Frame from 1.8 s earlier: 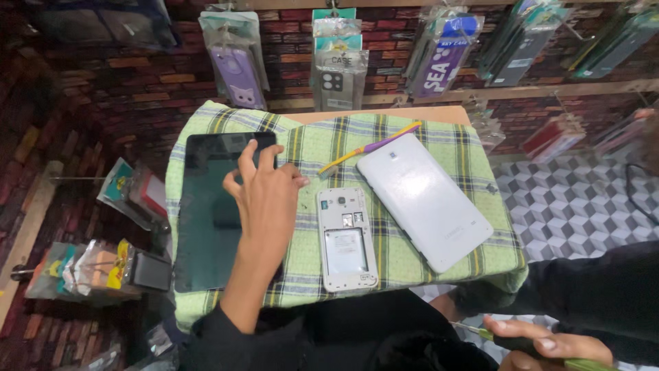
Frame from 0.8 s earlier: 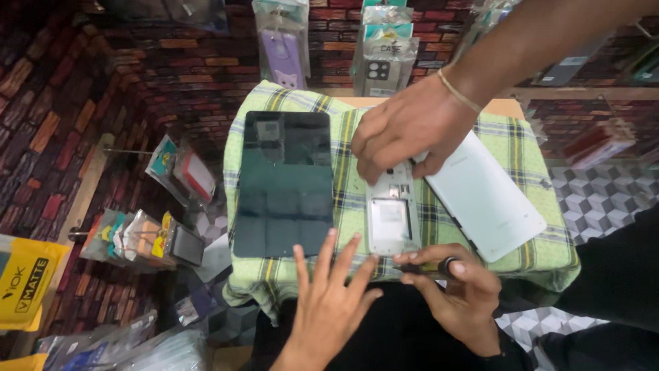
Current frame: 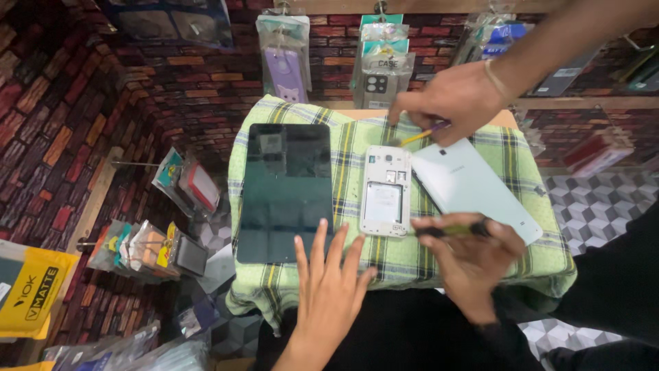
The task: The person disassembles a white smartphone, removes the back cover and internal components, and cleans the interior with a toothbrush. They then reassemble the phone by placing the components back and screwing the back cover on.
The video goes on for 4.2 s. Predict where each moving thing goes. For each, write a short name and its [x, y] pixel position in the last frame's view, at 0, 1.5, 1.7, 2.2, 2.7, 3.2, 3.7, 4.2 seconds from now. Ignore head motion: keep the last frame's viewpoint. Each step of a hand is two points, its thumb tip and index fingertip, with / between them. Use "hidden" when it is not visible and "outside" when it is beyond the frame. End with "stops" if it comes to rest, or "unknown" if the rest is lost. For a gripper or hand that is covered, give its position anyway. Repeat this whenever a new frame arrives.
black and green screwdriver: [449, 231] [417, 220] [416, 223] [401, 206] [403, 208] [405, 210] [407, 210] [463, 178]
left hand: [373, 271]/[357, 238] [291, 198]/[239, 170] [335, 188]/[299, 142] [384, 171]/[384, 158] [380, 169]/[381, 161] [380, 162]/[383, 157] [381, 159]/[383, 156] [392, 182]/[399, 170]
right hand: [427, 240]/[488, 220] [398, 232]/[437, 207] [396, 232]/[434, 209] [387, 225]/[408, 192] [406, 216]/[420, 189] [398, 227]/[417, 194] [402, 222]/[427, 194] [440, 183]/[495, 172]

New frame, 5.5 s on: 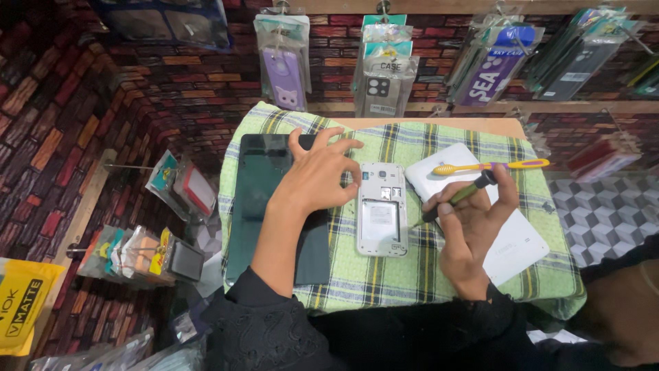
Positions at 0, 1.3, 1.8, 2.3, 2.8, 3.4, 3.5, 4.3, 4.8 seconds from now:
black and green screwdriver: [456, 197] [449, 185] [485, 204] [444, 192] [449, 186] [431, 203] [431, 205] [439, 209] [439, 211]
smartphone body: [382, 210] [387, 201] [387, 201] [388, 198] [387, 197] [392, 176] [394, 173] [402, 161] [402, 176]
white phone back frame: [382, 206] [387, 197] [387, 196] [388, 194] [387, 193] [392, 172] [394, 170] [402, 167] [402, 177]
white tablet: [478, 213] [478, 213] [478, 213] [479, 202] [486, 194] stops
left hand: [351, 190]/[354, 188] [380, 203]/[369, 152] [377, 203]/[366, 154] [380, 200]/[368, 152] [378, 199]/[367, 154] [386, 179]/[377, 120] [388, 176]/[380, 118] [374, 153]/[388, 151] [374, 162]/[392, 163]
right hand: [442, 205]/[494, 169] [434, 190]/[469, 163] [476, 207]/[484, 178] [437, 212]/[438, 182] [441, 200]/[444, 176] [443, 204]/[425, 185] [442, 206]/[424, 184] [444, 201]/[427, 183] [446, 205]/[429, 186]

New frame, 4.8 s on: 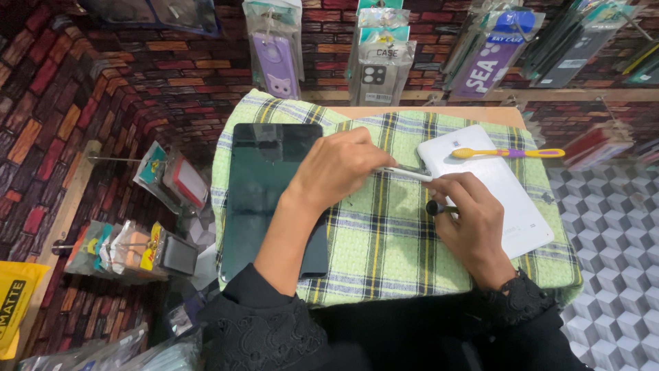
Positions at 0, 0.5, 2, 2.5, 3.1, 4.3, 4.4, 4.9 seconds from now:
black and green screwdriver: [439, 208] [447, 203] [416, 200] [416, 197] [409, 196] [428, 174] [451, 166] [449, 185]
smartphone body: [402, 173] [388, 123] [397, 150] [396, 142] [390, 135] [363, 119] [367, 123] [394, 168]
white phone back frame: [402, 174] [388, 123] [397, 150] [396, 141] [390, 134] [363, 116] [366, 119] [395, 164]
left hand: [372, 159]/[391, 160] [368, 137]/[372, 120] [376, 149]/[380, 132] [376, 145]/[378, 125] [372, 140]/[374, 115] [360, 124]/[344, 102] [368, 126]/[355, 97] [397, 172]/[372, 93]
right hand: [445, 202]/[429, 183] [451, 202]/[436, 177] [424, 199]/[418, 188] [429, 201]/[416, 190] [424, 199]/[418, 191] [411, 167]/[418, 157] [416, 167]/[435, 147] [413, 198]/[423, 186]

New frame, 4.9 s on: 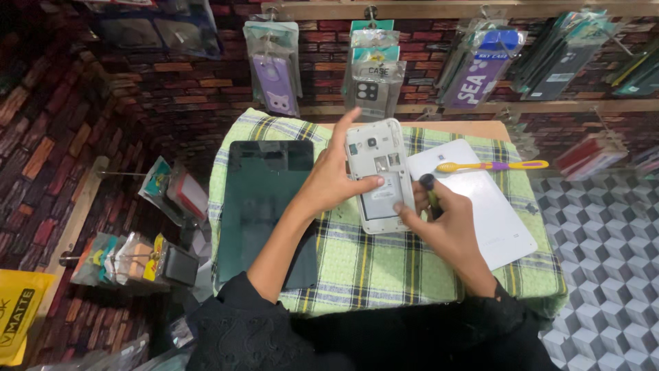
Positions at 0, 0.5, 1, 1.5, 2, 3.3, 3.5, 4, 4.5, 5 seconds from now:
black and green screwdriver: [431, 194] [406, 197] [402, 198] [416, 188] [428, 187] [434, 202] [429, 201] [414, 225] [388, 245] [398, 251]
smartphone body: [380, 178] [378, 187] [379, 191] [381, 193] [382, 196] [382, 198] stops
white phone back frame: [380, 175] [378, 184] [378, 188] [381, 189] [386, 186] [387, 183] [385, 183] [372, 192] [361, 208] [366, 205]
left hand: [382, 182]/[357, 110] [379, 190]/[364, 134] [376, 192]/[358, 142] [369, 158]/[353, 145] [362, 155]/[356, 147] [347, 143]/[350, 155] [348, 145]/[350, 160] [331, 142]/[339, 159] [328, 139]/[335, 147] [326, 141]/[332, 148]
right hand: [398, 207]/[408, 195] [389, 212]/[415, 216] [391, 212]/[407, 212] [400, 205]/[415, 207] [407, 201]/[413, 195] [415, 198]/[426, 186] [413, 199]/[425, 186] [405, 217]/[408, 202] [387, 230]/[377, 220] [392, 225]/[384, 215]

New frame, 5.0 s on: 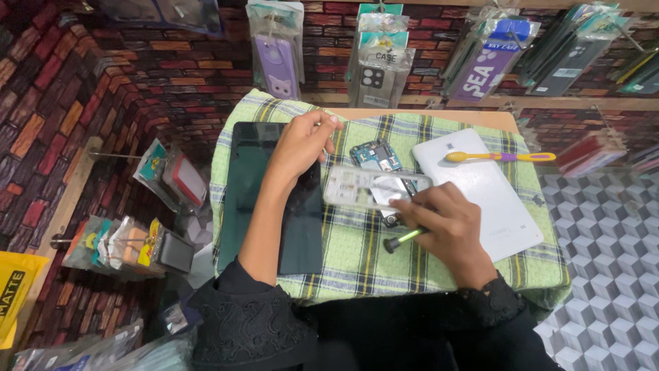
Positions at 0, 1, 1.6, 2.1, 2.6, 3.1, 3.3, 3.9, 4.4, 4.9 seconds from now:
black and green screwdriver: [407, 237] [459, 213] [411, 191] [417, 188] [435, 180] [495, 164] [505, 169] [555, 199] [541, 202] [539, 203]
white phone back frame: [375, 190] [336, 140] [286, 158] [242, 190] [250, 185] [259, 190] [273, 186] [471, 197] [480, 195] [469, 194]
small teal circuit board: [420, 223] [420, 223] [420, 223] [420, 223] [421, 218] [482, 210] [489, 215] stops
left hand: [333, 121]/[339, 130] [301, 95]/[310, 109] [275, 121]/[253, 122] [300, 132]/[263, 105] [315, 132]/[282, 107] [286, 184]/[258, 130] [293, 191]/[261, 139] [445, 175]/[433, 165] [449, 204]/[443, 181] [297, 228]/[222, 209]
right hand: [401, 211]/[393, 199] [446, 175]/[442, 165] [421, 199]/[420, 178] [414, 194]/[423, 186] [430, 184]/[435, 176] [485, 173]/[497, 165] [499, 174]/[508, 166] [545, 199]/[547, 193] [532, 204]/[539, 199] [530, 207]/[536, 200]

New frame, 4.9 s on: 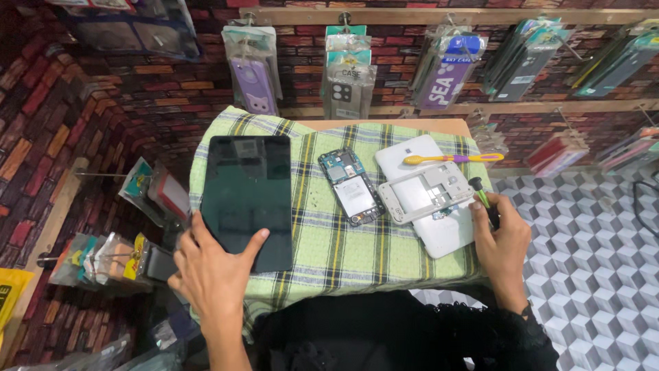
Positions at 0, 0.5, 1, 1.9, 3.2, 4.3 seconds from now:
black and green screwdriver: [484, 199] [486, 201] [494, 202] [501, 170] [432, 164] [446, 164]
smartphone body: [350, 187] [350, 187] [350, 187] [349, 186] [342, 199] [342, 199]
blue-green phone motherboard: [340, 165] [340, 165] [340, 165] [343, 165] [355, 150] [415, 186]
left hand: [265, 232]/[194, 216] [226, 219]/[194, 225] [234, 195]/[214, 188] [343, 175]/[330, 154] [350, 176]/[344, 125] [335, 158]/[331, 123]
right hand: [476, 203]/[483, 196] [477, 204]/[483, 198] [487, 203]/[487, 197] [485, 172]/[552, 158] [434, 148]/[455, 116] [438, 170]/[441, 146]

